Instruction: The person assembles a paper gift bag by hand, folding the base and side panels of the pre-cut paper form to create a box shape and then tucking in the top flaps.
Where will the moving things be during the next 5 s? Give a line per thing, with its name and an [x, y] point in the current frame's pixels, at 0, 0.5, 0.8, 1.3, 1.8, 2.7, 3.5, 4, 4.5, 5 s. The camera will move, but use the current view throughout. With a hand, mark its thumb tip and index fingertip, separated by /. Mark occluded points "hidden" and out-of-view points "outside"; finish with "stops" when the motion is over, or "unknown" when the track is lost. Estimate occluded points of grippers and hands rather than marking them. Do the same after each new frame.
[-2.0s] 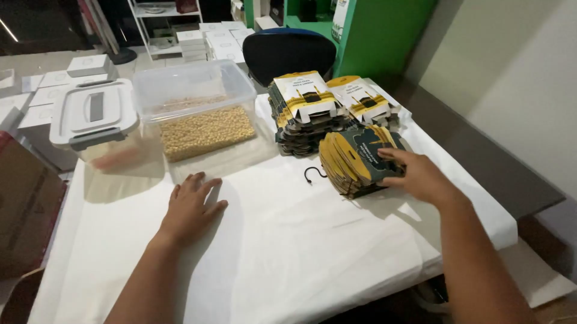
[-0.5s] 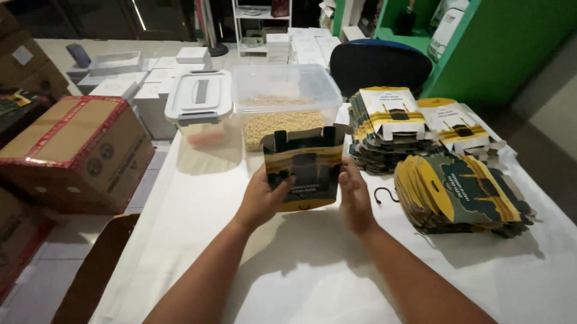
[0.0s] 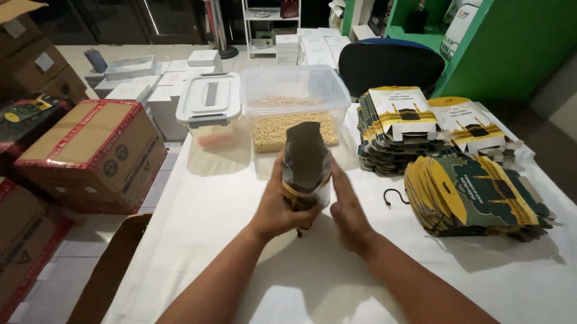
green and yellow paper gift bag: [305, 171] [318, 185] [320, 188] [313, 184] [321, 175] [318, 180] [335, 180] [319, 177] [319, 175] [331, 179]
left hand: [324, 211]/[295, 147] [326, 214]/[292, 154] [310, 197]/[314, 186] [290, 179]/[296, 169] [320, 200]/[323, 197] [304, 208]/[287, 158] [336, 219]/[334, 189] [322, 203]/[319, 195] [326, 208]/[307, 182] [314, 192]/[310, 180]
right hand: [335, 207]/[325, 154] [332, 195]/[334, 174] [336, 196]/[330, 170] [353, 192]/[332, 174] [321, 213]/[340, 189] [313, 221]/[337, 192] [338, 206]/[333, 192] [332, 203]/[328, 196] [333, 205]/[328, 182] [354, 190]/[347, 180]

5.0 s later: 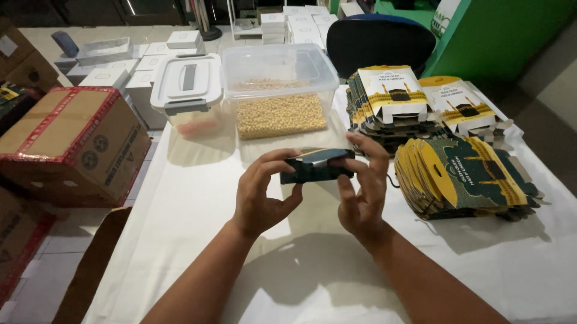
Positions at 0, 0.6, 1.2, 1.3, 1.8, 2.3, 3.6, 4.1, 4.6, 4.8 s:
green and yellow paper gift bag: [316, 167] [320, 165] [318, 165] [320, 166] [321, 168] [320, 171] [301, 172] [300, 158] [295, 165] [297, 168]
left hand: [300, 181]/[294, 169] [314, 189]/[308, 174] [312, 187]/[306, 173] [312, 188]/[306, 171] [308, 182]/[308, 163] [307, 186]/[307, 164] [309, 189]/[307, 178] [299, 177]/[290, 154] [278, 162]/[260, 134] [286, 167]/[269, 139]
right hand: [342, 178]/[334, 168] [321, 173]/[321, 170] [315, 177]/[318, 175] [316, 175]/[321, 177] [323, 169]/[324, 174] [322, 173]/[326, 179] [313, 176]/[316, 173] [320, 176]/[326, 154] [317, 182]/[332, 158] [303, 207]/[322, 168]

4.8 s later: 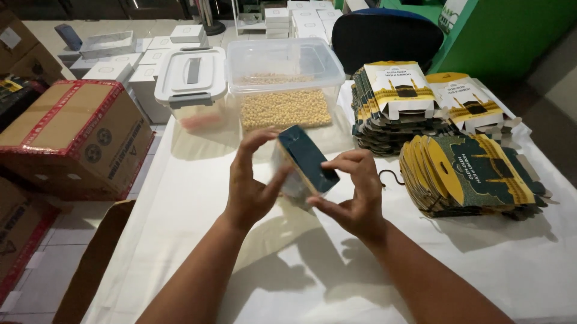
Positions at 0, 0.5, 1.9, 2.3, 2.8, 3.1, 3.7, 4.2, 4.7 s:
green and yellow paper gift bag: [303, 164] [323, 180] [321, 170] [318, 164] [320, 173] [322, 177] [306, 132] [312, 142] [298, 161]
left hand: [291, 162]/[274, 133] [323, 216]/[323, 176] [326, 203]/[317, 171] [328, 199]/[315, 157] [322, 199]/[305, 160] [325, 202]/[307, 166] [261, 138]/[255, 125] [298, 167]/[266, 121] [319, 191]/[276, 122]
right hand: [308, 203]/[328, 164] [358, 202]/[337, 158] [335, 167]/[342, 140] [301, 205]/[345, 137] [326, 198]/[344, 146] [326, 198]/[340, 166] [318, 166]/[344, 132] [345, 157]/[356, 138] [333, 161]/[324, 143]

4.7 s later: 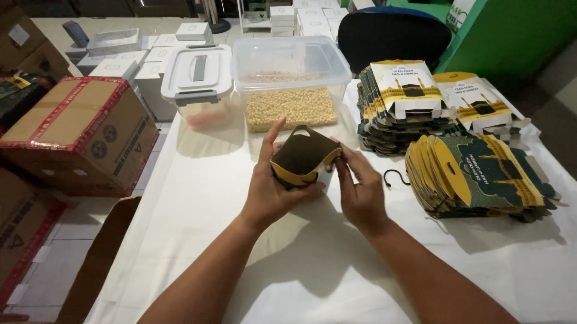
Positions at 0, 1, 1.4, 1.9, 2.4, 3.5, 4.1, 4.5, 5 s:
green and yellow paper gift bag: [304, 160] [308, 172] [309, 170] [311, 176] [316, 177] [310, 157] [135, 187] [83, 242] hidden
left hand: [324, 190]/[282, 121] [299, 168]/[293, 132] [285, 158]/[284, 139] [312, 175]/[294, 174] [311, 174]/[302, 171] [298, 186]/[276, 139] [113, 219]/[102, 202] [41, 258]/[19, 247] [210, 172]/[203, 151]
right hand: [339, 161]/[330, 142] [340, 169]/[337, 160] [328, 179]/[354, 148] [319, 182]/[334, 169] [350, 169]/[334, 159] [325, 171]/[323, 154] [315, 192]/[307, 186] [318, 183]/[315, 179] [311, 187]/[313, 170]

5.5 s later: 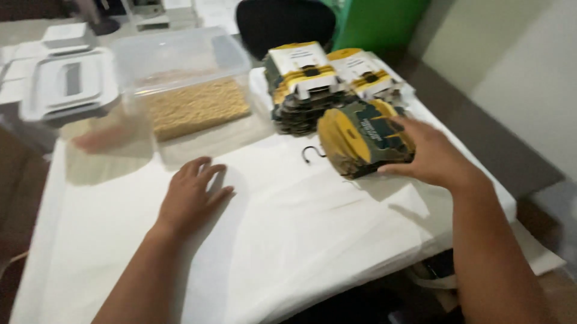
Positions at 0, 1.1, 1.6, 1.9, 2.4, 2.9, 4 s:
green and yellow paper gift bag: [370, 131] [203, 179] [199, 165] [191, 165] [197, 176] [188, 172] [191, 163]
left hand: [230, 186]/[224, 168] [185, 178]/[193, 161] [227, 201]/[161, 136] [222, 191]/[148, 133] [215, 198]/[206, 181] [189, 184]/[192, 169] [219, 191]/[208, 183]
right hand: [381, 172]/[395, 122] [223, 162]/[210, 169] [229, 178]/[230, 135] [221, 181]/[232, 127] [222, 181]/[216, 157] [230, 172]/[221, 158] [219, 184]/[210, 176]

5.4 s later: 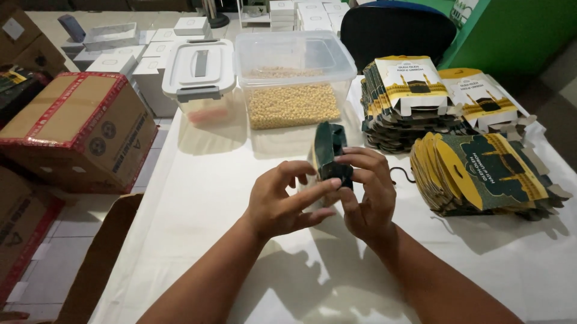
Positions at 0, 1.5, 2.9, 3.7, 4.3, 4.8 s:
green and yellow paper gift bag: [330, 162] [323, 162] [314, 165] [317, 151] [314, 160] [330, 176]
left hand: [332, 207]/[335, 185] [315, 179]/[317, 161] [323, 183]/[321, 168] [301, 166]/[293, 146] [319, 202]/[299, 152] [326, 207]/[326, 182]
right hand: [339, 190]/[336, 175] [325, 181]/[336, 162] [329, 175]/[326, 164] [342, 163]/[350, 139] [324, 215]/[330, 169] [346, 189]/[357, 144]

